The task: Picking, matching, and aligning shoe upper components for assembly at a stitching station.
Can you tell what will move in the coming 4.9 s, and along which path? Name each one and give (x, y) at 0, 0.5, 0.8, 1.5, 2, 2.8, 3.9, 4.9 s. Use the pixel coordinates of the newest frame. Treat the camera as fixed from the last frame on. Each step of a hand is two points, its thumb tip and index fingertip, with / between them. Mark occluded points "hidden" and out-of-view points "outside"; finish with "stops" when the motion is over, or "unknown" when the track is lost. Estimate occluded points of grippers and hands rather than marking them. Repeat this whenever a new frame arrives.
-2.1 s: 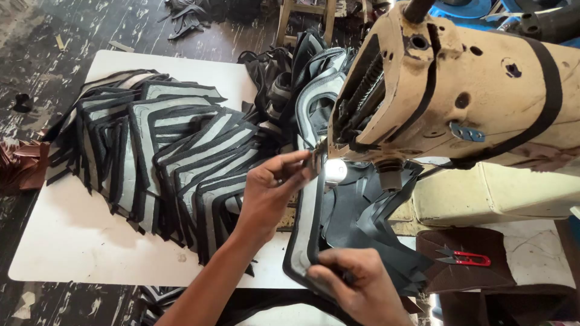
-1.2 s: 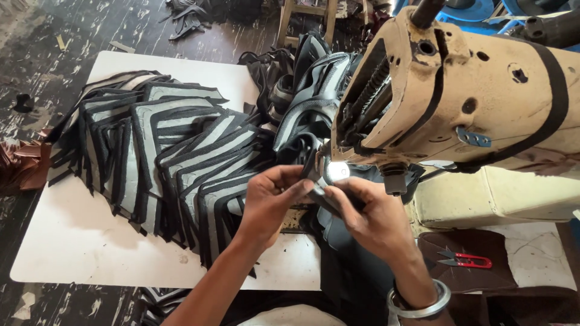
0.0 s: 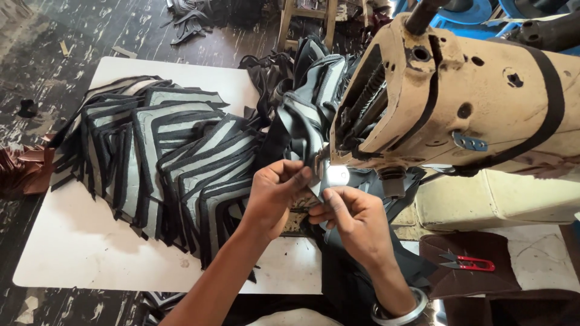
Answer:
grey-striped black shoe piece: (310, 145) (314, 131) hidden hidden hidden hidden hidden hidden
bunch of stitched shoe pieces: (301, 86) (306, 85) (304, 69) hidden hidden hidden hidden hidden
grey-striped black shoe piece: (210, 199) hidden hidden hidden (231, 202) (311, 244) (305, 263) (312, 239)
plain black lining piece: hidden (342, 209) (346, 216) (348, 222) (347, 229) (323, 253) hidden hidden
left hand: (306, 174)/(310, 171) (297, 159)/(301, 146) (315, 126)/(317, 112) (270, 173)/(263, 184) (238, 211)/(224, 205) (307, 239)/(310, 231) (302, 229)/(304, 212) (315, 182)/(316, 161)
right hand: (328, 195)/(317, 200) (355, 212)/(349, 212) (352, 249)/(361, 232) (350, 247)/(357, 240) (359, 253)/(364, 246) (334, 256)/(333, 256) (314, 306)/(321, 305) (320, 278)/(322, 278)

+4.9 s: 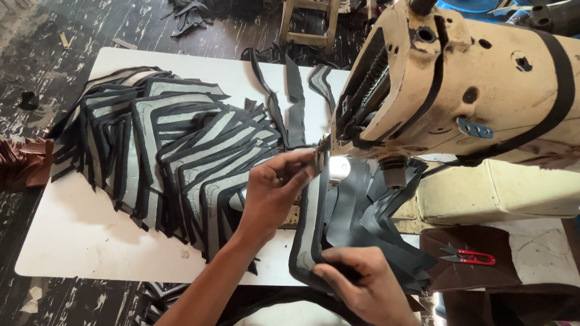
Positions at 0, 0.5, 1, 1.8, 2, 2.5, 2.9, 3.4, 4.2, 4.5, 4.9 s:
grey-striped black shoe piece: (310, 231) (312, 200) (314, 168) (308, 171) (311, 156) (308, 127) stops
grey-striped black shoe piece: hidden hidden hidden (210, 188) (210, 188) (210, 188) (225, 181) (251, 203) (304, 240) (302, 260) (304, 250)
left hand: (314, 175)/(315, 153) (305, 198)/(308, 180) (315, 178)/(308, 162) (303, 213)/(310, 202) (303, 200)/(309, 193) (310, 148)/(311, 153) (240, 188)/(230, 173) (251, 181)/(245, 209) (301, 205)/(307, 195) (311, 205)/(310, 184) (315, 184)/(317, 171)
right hand: (318, 271)/(320, 270) (323, 225)/(321, 223) (335, 183)/(332, 190) (315, 232)/(310, 228) (315, 219)/(306, 220) (331, 180)/(317, 195) (346, 251)/(362, 238) (358, 236)/(351, 213) (320, 284)/(314, 278) (308, 314)/(312, 316) (309, 296)/(309, 301)

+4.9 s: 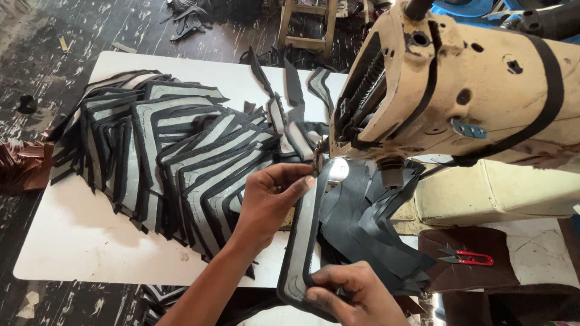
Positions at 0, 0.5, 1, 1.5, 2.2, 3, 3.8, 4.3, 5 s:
grey-striped black shoe piece: (301, 249) (308, 215) (312, 174) (309, 178) (311, 150) (309, 123) stops
grey-striped black shoe piece: hidden (200, 194) (200, 194) (200, 194) (200, 194) (224, 181) (233, 193) (242, 203) (237, 200)
plain black lining piece: hidden hidden hidden hidden hidden (341, 214) (353, 223) (351, 222) (376, 244)
left hand: (312, 184)/(314, 171) (309, 194)/(308, 165) (308, 195)/(307, 177) (308, 186)/(310, 166) (302, 189)/(306, 181) (228, 192)/(213, 178) (234, 197)/(230, 202) (239, 192)/(256, 186) (228, 179)/(245, 187)
right hand: (307, 294)/(307, 300) (318, 244)/(317, 244) (328, 193)/(323, 196) (314, 213)/(311, 200) (313, 209)/(303, 211) (339, 243)/(352, 236) (363, 234)/(365, 227) (355, 236)/(360, 232) (397, 239)/(387, 212)

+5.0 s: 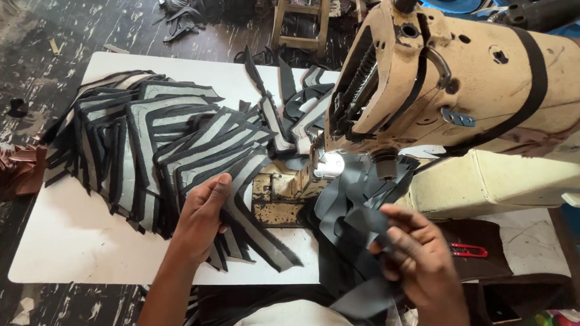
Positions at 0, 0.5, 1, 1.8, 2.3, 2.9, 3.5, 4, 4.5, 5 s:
grey-striped black shoe piece: (234, 197) (303, 222) (307, 233) (299, 246) (298, 253) (301, 223) (307, 182) (312, 173) (307, 169) (309, 133)
plain black lining piece: (373, 240) (318, 231) hidden hidden hidden hidden hidden hidden hidden hidden
left hand: (225, 177)/(242, 186) (294, 209)/(307, 220) (304, 229)/(308, 225) (296, 209)/(297, 195) (304, 199)/(309, 187) (306, 167)/(310, 165) (299, 200)/(303, 181) (307, 174)/(310, 157) (295, 211)/(300, 199) (307, 163)/(308, 158)
right hand: (394, 234)/(384, 208) (321, 230)/(312, 226) (328, 249)/(322, 253) (310, 292)/(314, 284) (304, 312)/(314, 301) (308, 267)/(311, 258) (319, 208)/(311, 198) (316, 200)/(312, 197) (306, 232)/(302, 227) (315, 185)/(308, 195)

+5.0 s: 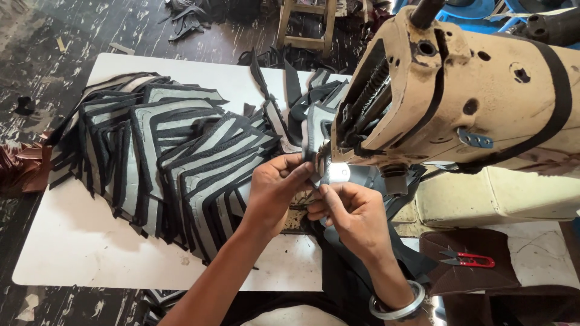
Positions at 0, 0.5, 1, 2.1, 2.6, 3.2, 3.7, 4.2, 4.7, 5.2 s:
grey-striped black shoe piece: (317, 136) (316, 123) (316, 123) (316, 123) (316, 123) hidden hidden hidden hidden hidden
grey-striped black shoe piece: (196, 199) (228, 183) (235, 195) (309, 245) (308, 255) (311, 219) (316, 180) (316, 179) (314, 170) (313, 150)
plain black lining piece: hidden (348, 227) (354, 217) hidden hidden hidden hidden hidden hidden hidden
left hand: (314, 166)/(316, 161) (227, 185)/(219, 177) (228, 184)/(226, 210) (307, 220)/(312, 214) (317, 202)/(319, 182) (311, 193)/(313, 166) (311, 208)/(314, 189) (314, 191)/(316, 169) (305, 204)/(304, 195) (312, 154)/(310, 160)
right hand: (323, 188)/(315, 198) (356, 244)/(374, 241) (366, 228)/(367, 223) (325, 290)/(324, 283) (313, 312)/(324, 314) (322, 255)/(321, 248) (330, 208)/(320, 200) (320, 215)/(317, 208) (312, 228)/(308, 228) (329, 183)/(317, 197)

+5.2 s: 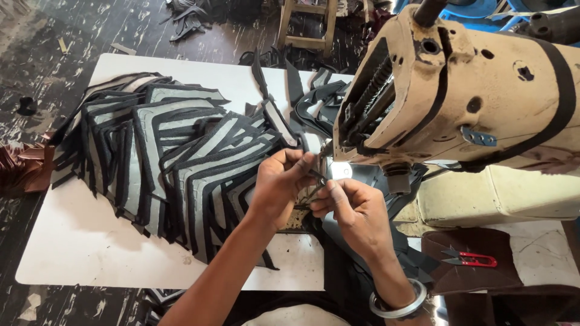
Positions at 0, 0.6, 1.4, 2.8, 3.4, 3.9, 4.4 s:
grey-striped black shoe piece: (313, 149) (306, 139) (306, 139) (306, 139) (306, 139) hidden hidden
grey-striped black shoe piece: hidden (238, 182) (306, 221) (311, 249) (310, 239) (315, 198) (322, 170)
plain black lining piece: hidden (340, 214) (319, 235) hidden hidden hidden hidden
left hand: (312, 154)/(310, 160) (241, 190)/(240, 184) (302, 218)/(310, 220) (310, 214)/(306, 187) (315, 186)/(317, 163) (311, 205)/(313, 181) (316, 178)/(314, 163)
right hand: (329, 182)/(317, 196) (341, 231)/(350, 222) (330, 233)/(322, 224) (323, 305)/(322, 293) (320, 284)/(317, 279) (331, 233)/(321, 221) (338, 191)/(332, 194)

